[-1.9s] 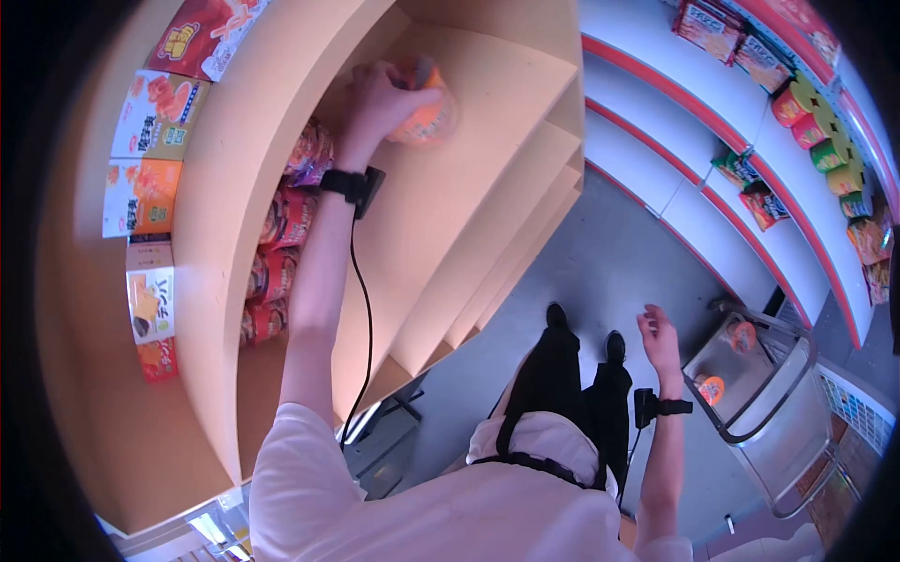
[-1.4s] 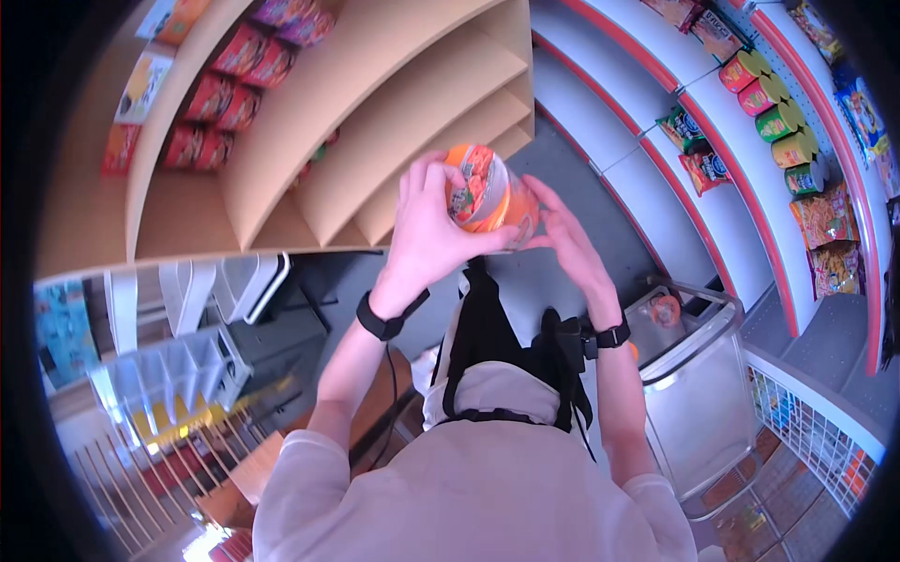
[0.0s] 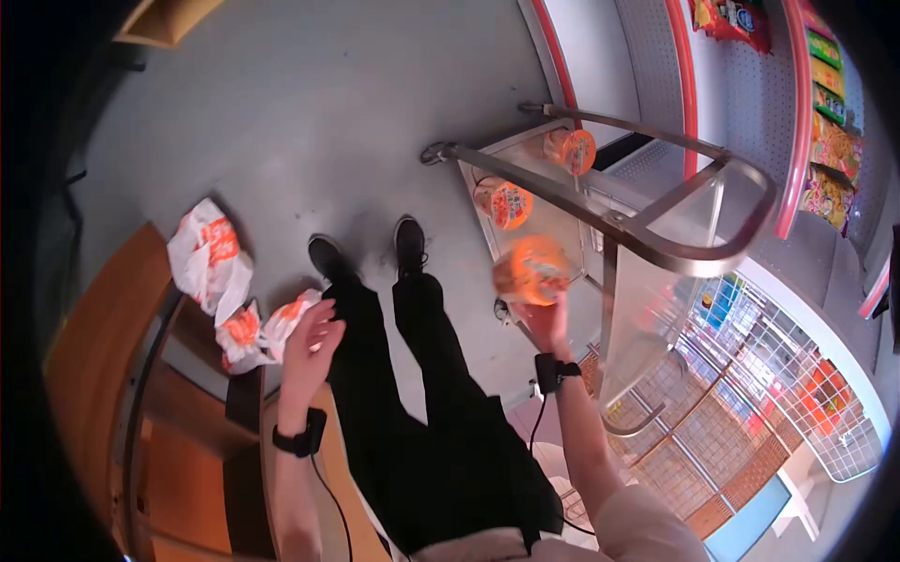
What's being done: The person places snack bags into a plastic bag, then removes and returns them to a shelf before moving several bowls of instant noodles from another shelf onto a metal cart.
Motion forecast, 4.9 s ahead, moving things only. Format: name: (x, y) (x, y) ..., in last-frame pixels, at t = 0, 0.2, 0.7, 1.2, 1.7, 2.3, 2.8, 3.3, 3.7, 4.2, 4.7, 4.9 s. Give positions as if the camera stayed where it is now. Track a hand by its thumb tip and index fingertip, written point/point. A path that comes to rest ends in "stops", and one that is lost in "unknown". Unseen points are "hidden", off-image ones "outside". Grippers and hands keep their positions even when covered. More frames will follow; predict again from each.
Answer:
orange instant noodle bowl: (533, 271) (570, 232) (602, 167) (599, 158) (592, 157) stops
orange instant noodle bowl: (503, 202) (503, 202) (503, 202) (503, 202) (503, 202) (506, 202) (465, 222) (456, 233) (578, 219) (627, 178) (623, 165) (624, 164)
left hand: (339, 329)/(331, 305) (322, 316)/(319, 300) (313, 325)/(309, 314) (303, 336)/(298, 326) (300, 334)/(297, 325) (326, 277)/(323, 270) (436, 197)/(430, 203) (456, 203)/(444, 216) (404, 226)/(401, 227) (355, 276)/(354, 270) (342, 284)/(339, 280) (349, 290)/(343, 285)
right hand: (549, 286)/(531, 273) (593, 246)/(577, 235) (618, 184)/(608, 173) (614, 174)/(604, 161) (601, 187)/(584, 180) (525, 214)/(516, 217) (498, 218)/(484, 217) (487, 222)/(456, 229) (588, 242)/(574, 225) (639, 206)/(627, 190) (641, 188)/(628, 172) (643, 191)/(626, 175)

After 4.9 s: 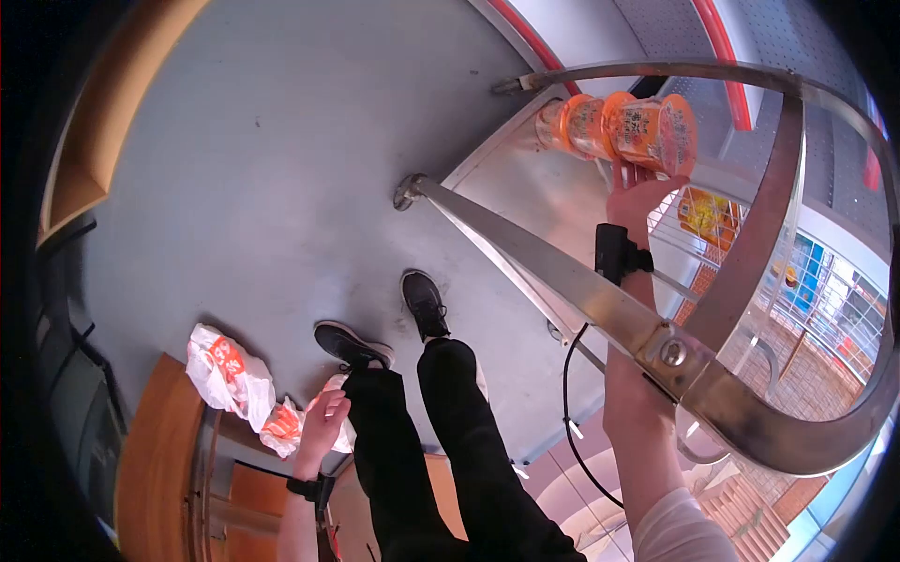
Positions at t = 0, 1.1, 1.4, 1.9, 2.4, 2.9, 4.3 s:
orange instant noodle bowl: (655, 135) (702, 137) stops
right hand: (693, 167)/(659, 143) outside/(424, 561) unknown

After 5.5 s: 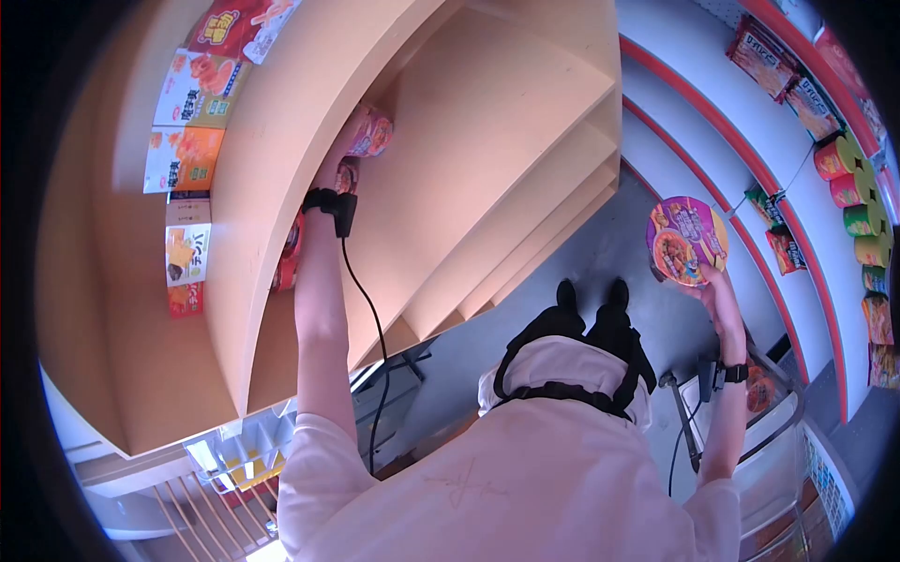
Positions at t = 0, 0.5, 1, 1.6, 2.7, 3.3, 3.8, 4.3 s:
purple instant noodle bowl: (686, 242) (711, 262) (712, 270) (711, 310) (575, 528) outside (615, 548) (684, 459)
purple instant noodle bowl: (368, 133) (364, 130) (415, 122) (562, 298) (542, 474) (590, 532) (593, 515) (616, 481)
left hand: (360, 111)/(325, 103) (367, 107)/(348, 90) (427, 139)/(384, 92) (561, 354)/(572, 282) (564, 514)/(557, 489) (620, 554)/(610, 542) (610, 538)/(603, 523) (619, 496)/(618, 481)
right hand: (703, 264)/(696, 250) (723, 285)/(718, 271) (725, 293)/(720, 274) (723, 334)/(714, 305) (602, 517)/(604, 487) outside/(642, 538) (631, 542)/(636, 522) (698, 460)/(696, 450)

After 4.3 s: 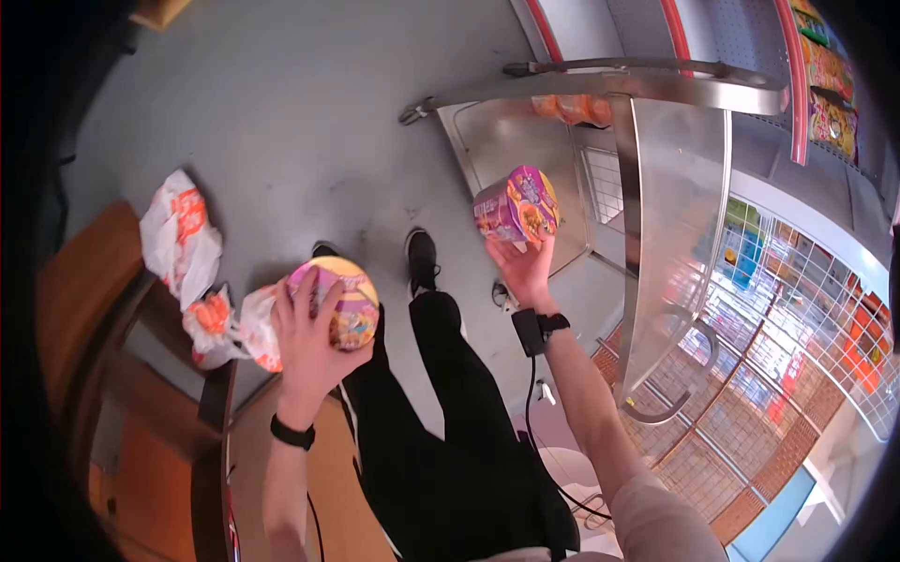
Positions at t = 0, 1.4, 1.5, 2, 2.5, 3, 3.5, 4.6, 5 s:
purple instant noodle bowl: (517, 208) (524, 115) stops
purple instant noodle bowl: (335, 302) (373, 275) (374, 274) (407, 230) (553, 124) (547, 118) (546, 117) (552, 124) (552, 124)
left hand: (358, 339)/(340, 285) (390, 306)/(376, 260) (391, 303)/(377, 258) (424, 265)/(409, 208) (395, 259)/(375, 213) (358, 298)/(338, 263) (357, 302)/(339, 267) (348, 334)/(326, 306) (274, 464)/(233, 419)
right hand: (540, 227)/(515, 217) (544, 130)/(531, 126) (544, 131)/(529, 128) (431, 242)/(422, 215) (577, 147)/(560, 137) (572, 130)/(561, 126) (571, 129)/(554, 123) (481, 216)/(467, 220) (405, 338)/(409, 289)

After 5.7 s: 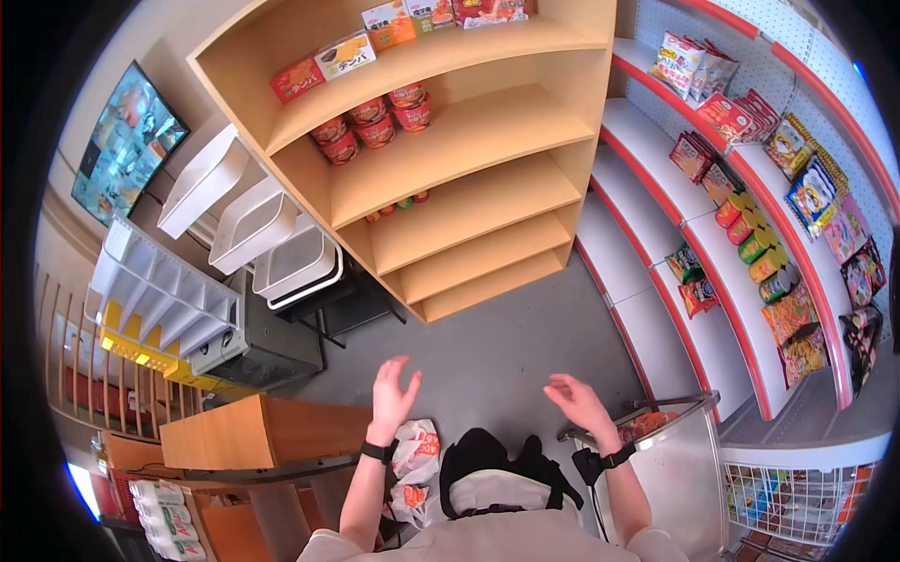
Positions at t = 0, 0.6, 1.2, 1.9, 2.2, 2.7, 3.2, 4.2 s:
red instant noodle bowl: (408, 94) (408, 94) (408, 94) (416, 90) (417, 91) (465, 86) (523, 173) (599, 286)
left hand: (417, 374)/(408, 360) (397, 151)/(390, 135) (412, 94)/(392, 76) (425, 73)/(411, 71) (424, 75)/(416, 72) (455, 104)/(444, 94) (519, 193)/(521, 161) (425, 108)/(411, 96)
right hand: (547, 392)/(551, 380) (534, 272)/(544, 276) (562, 284)/(569, 290) (573, 286)/(580, 293) (573, 283)/(580, 290) (558, 248)/(565, 249) (526, 187)/(542, 180) (606, 284)/(607, 293)

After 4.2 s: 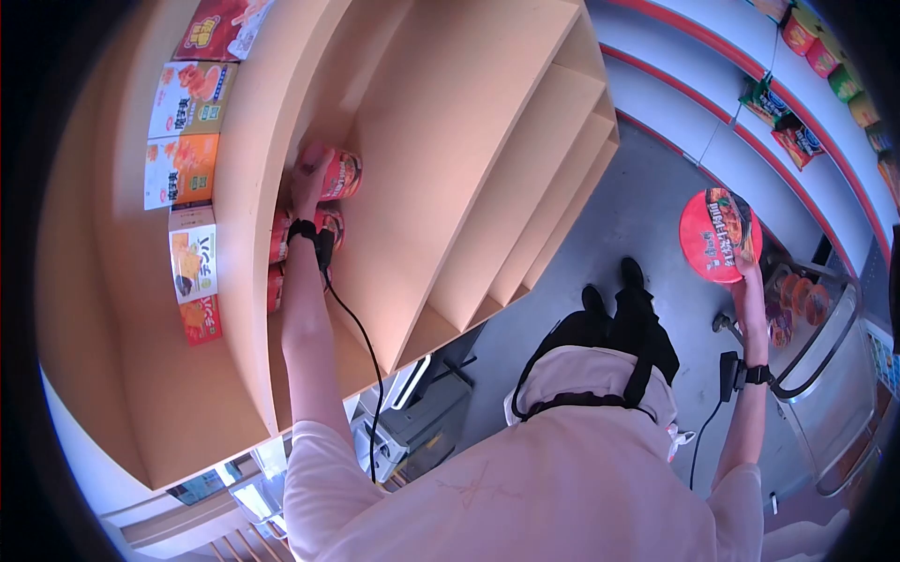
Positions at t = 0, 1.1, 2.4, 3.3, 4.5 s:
red instant noodle bowl: (720, 235) (722, 262) (724, 520) (741, 423) (798, 315)
red instant noodle bowl: (333, 173) (550, 285) (667, 454) (699, 449) (726, 441)
left hand: (330, 155)/(305, 154) (559, 338)/(552, 253) (680, 476)/(671, 457) (708, 461)/(701, 444) (736, 450)/(730, 433)
right hand: (740, 256)/(734, 243) (740, 278)/(728, 261) (730, 486)/(731, 445) (753, 419)/(748, 409) (806, 309)/(797, 300)

